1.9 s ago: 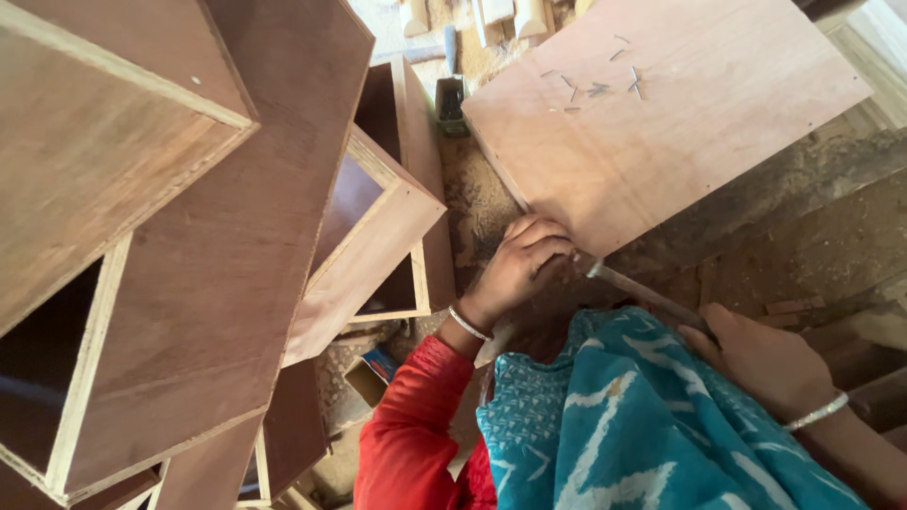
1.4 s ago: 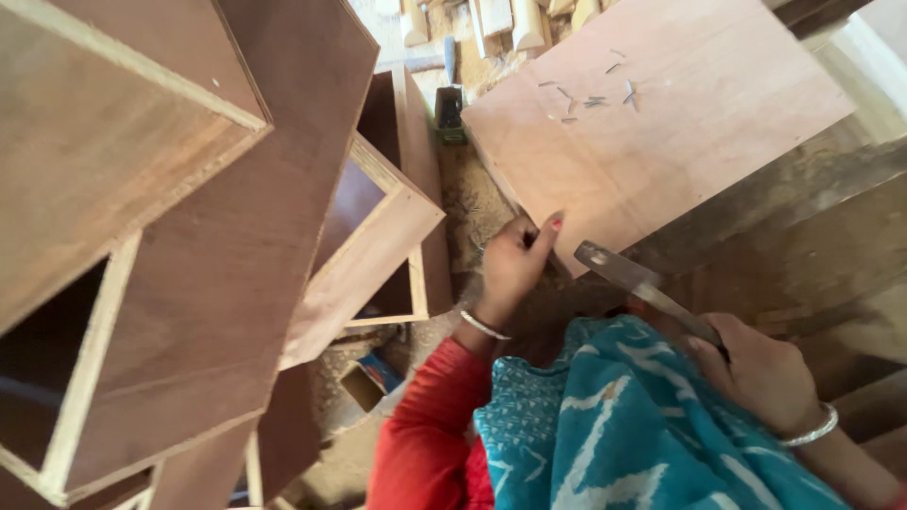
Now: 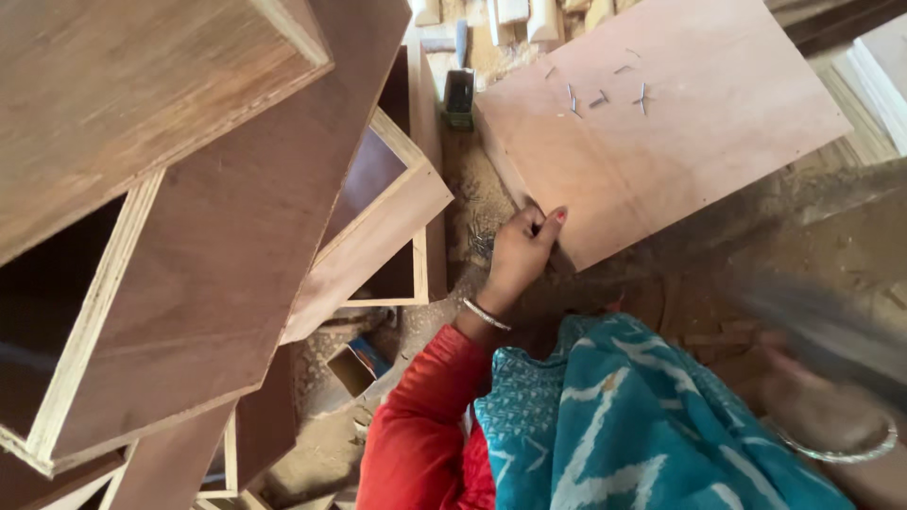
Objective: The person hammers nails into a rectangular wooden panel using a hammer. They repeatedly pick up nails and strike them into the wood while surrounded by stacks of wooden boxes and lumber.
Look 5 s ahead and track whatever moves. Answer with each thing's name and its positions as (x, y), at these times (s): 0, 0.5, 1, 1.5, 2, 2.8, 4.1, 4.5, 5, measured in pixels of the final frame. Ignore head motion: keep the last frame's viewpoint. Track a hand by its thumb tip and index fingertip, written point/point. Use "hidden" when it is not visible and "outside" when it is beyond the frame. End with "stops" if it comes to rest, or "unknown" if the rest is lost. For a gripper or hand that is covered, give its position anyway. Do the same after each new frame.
hammer with wooden handle: (819, 326) (736, 327) (700, 171) (765, 14) (819, 98) (859, 226) outside outside outside
rectangular plywood box panel: (655, 125) (655, 125) (674, 129) (660, 142) (688, 166) (679, 150) (695, 168) stops
left hand: (561, 223)/(542, 243) (562, 227)/(545, 248) (570, 228)/(553, 248) (598, 307)/(564, 281) (578, 293)/(545, 273) (497, 152)/(481, 125) (673, 184)/(664, 161) (740, 276)/(733, 267) (750, 286)/(749, 272)
right hand: (696, 360)/(700, 338) (695, 345)/(701, 335) (722, 230)/(748, 227) (748, 58)/(765, 66) (793, 138)/(821, 159) (810, 245)/(797, 244) outside/(895, 283) outside outside

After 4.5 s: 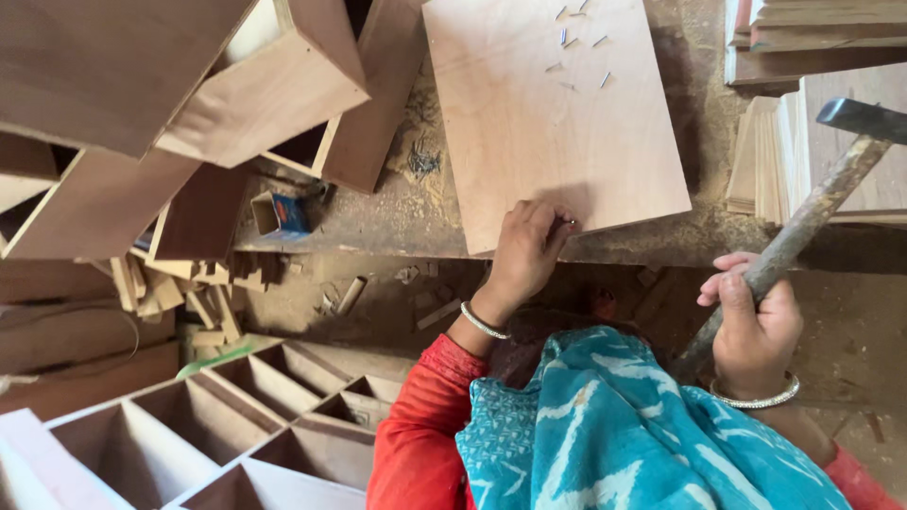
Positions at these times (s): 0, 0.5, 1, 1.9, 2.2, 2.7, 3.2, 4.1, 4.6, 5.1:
hammer with wooden handle: (811, 215) (859, 210) (675, 250) (649, 257) (740, 173) (695, 190) (718, 197) (704, 182) (692, 184) (535, 225)
small metal nail: (571, 222) (582, 235) (586, 235) hidden hidden hidden hidden hidden hidden hidden
left hand: (571, 227)/(567, 217) (579, 239)/(578, 225) (583, 242)/(583, 229) (578, 245)/(577, 231) (571, 219)/(569, 194) (634, 67)/(604, 1) (580, 69)/(558, 47) outside outside outside
right hand: (733, 278)/(724, 282) (771, 283)/(784, 287) (702, 291)/(715, 271) (690, 294)/(717, 285) (683, 236)/(712, 223) (652, 232)/(670, 238) (658, 234)/(677, 240) (643, 221)/(663, 227) (632, 225)/(656, 224) (560, 246)/(580, 239)

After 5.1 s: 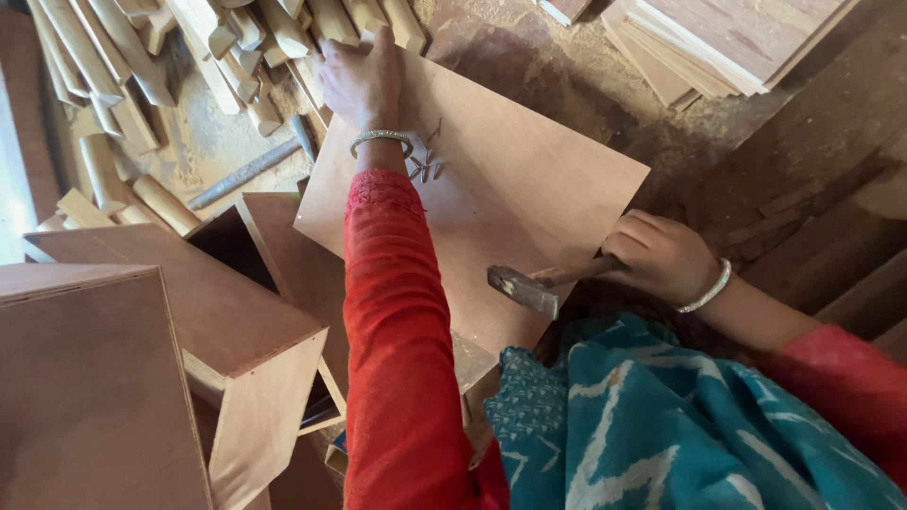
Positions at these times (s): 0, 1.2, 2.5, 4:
hammer with wooden handle: (556, 278) (657, 296) (649, 284) (836, 191)
left hand: (384, 28)/(340, 45) (385, 24)/(342, 41) (379, 16)/(341, 30) (627, 206)/(623, 199)
right hand: (598, 277)/(611, 254) (698, 330)/(717, 321) (696, 320)/(725, 307) (867, 255)/(870, 250)

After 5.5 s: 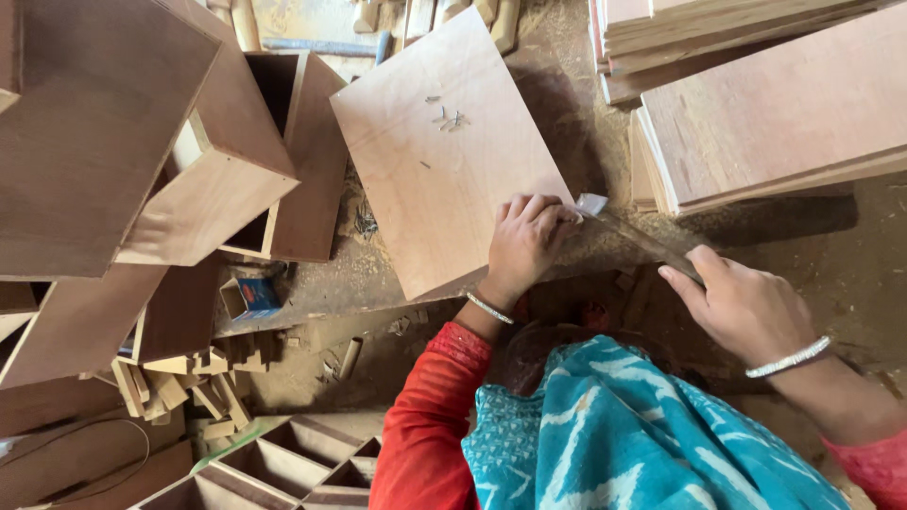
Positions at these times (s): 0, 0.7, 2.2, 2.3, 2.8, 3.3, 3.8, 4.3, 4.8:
hammer with wooden handle: (638, 238) (590, 204) (592, 189) (588, 188) (585, 179) (577, 176) (601, 282) (594, 259) (602, 268)
left hand: (573, 225)/(565, 211) (499, 121)/(488, 98) (466, 19)/(446, 18) (466, 19)/(447, 18) (475, 8)/(453, 7) (474, 12)/(457, 11) (470, 19)/(453, 20) (472, 16)/(449, 13) (474, 10)/(450, 4)
right hand: (664, 273)/(698, 270) (571, 255)/(588, 241) (564, 232)/(582, 230) (563, 228)/(581, 227) (566, 226)/(581, 217) (568, 226)/(586, 224) (605, 309)/(630, 300) (600, 296)/(626, 304) (604, 296)/(629, 295)

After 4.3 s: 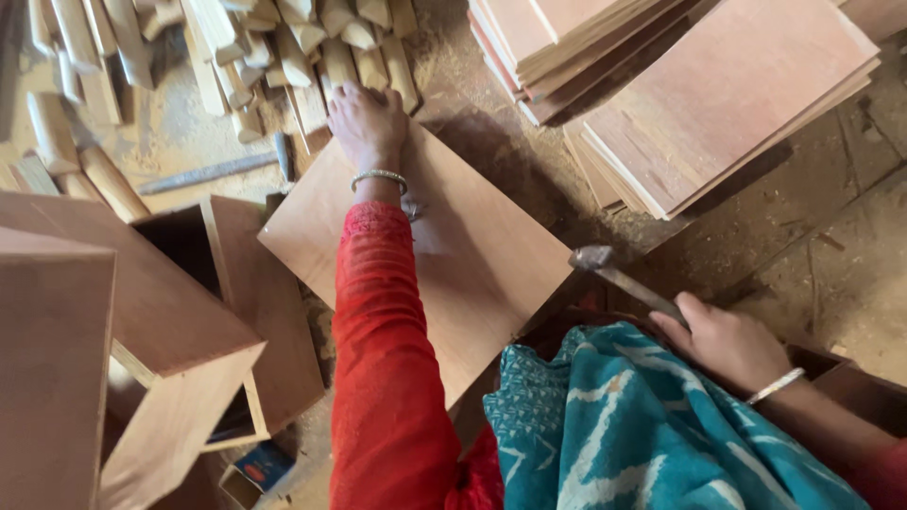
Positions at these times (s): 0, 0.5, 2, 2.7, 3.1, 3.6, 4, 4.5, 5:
hammer with wooden handle: (633, 288) (646, 292) (565, 160) (427, 58) (353, 99) (638, 185) (708, 216) (654, 304) (612, 367)
rectangular plywood box panel: (421, 252) (421, 252) (468, 242) (499, 204) (489, 214) (493, 192) stops
small metal nail: hidden hidden hidden hidden hidden hidden (407, 283) (439, 384) (441, 382)
left hand: (387, 93)/(360, 98) (387, 85)/(358, 89) (346, 297)/(316, 308) (501, 395)/(474, 402) (546, 372)/(530, 374) (439, 289)/(434, 291) (435, 293)/(424, 289) (434, 370)/(432, 366) (447, 376)/(446, 372)
right hand: (664, 327)/(690, 321) (666, 323)/(687, 309) (575, 191)/(585, 172) (443, 87)/(467, 72) (383, 128)/(389, 107) (638, 235)/(626, 222) (714, 270)/(697, 259) (653, 353)/(646, 342) (604, 413)/(600, 400)

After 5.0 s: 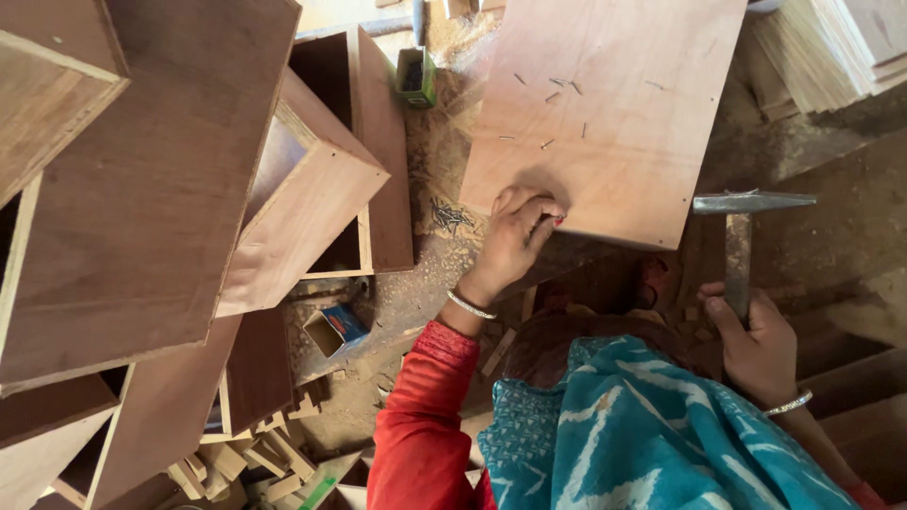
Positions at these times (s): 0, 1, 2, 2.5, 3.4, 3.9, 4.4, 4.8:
hammer with wooden handle: (738, 255) (635, 240) (618, 265) (628, 228) (613, 236) (631, 242) (639, 227) (648, 223)
left hand: (555, 222)/(559, 214) (561, 217)/(560, 208) (555, 215)/(561, 184) (553, 214)/(562, 183) (550, 214)/(557, 182) (551, 218)/(557, 188) (534, 188)/(530, 164) (500, 123)/(495, 117)
right hand: (714, 302)/(709, 292) (652, 277)/(668, 268) (647, 292)/(665, 269) (663, 265)/(680, 256) (655, 273)/(676, 267) (668, 276)/(675, 277) (679, 262)/(710, 262) (687, 261)/(712, 263)

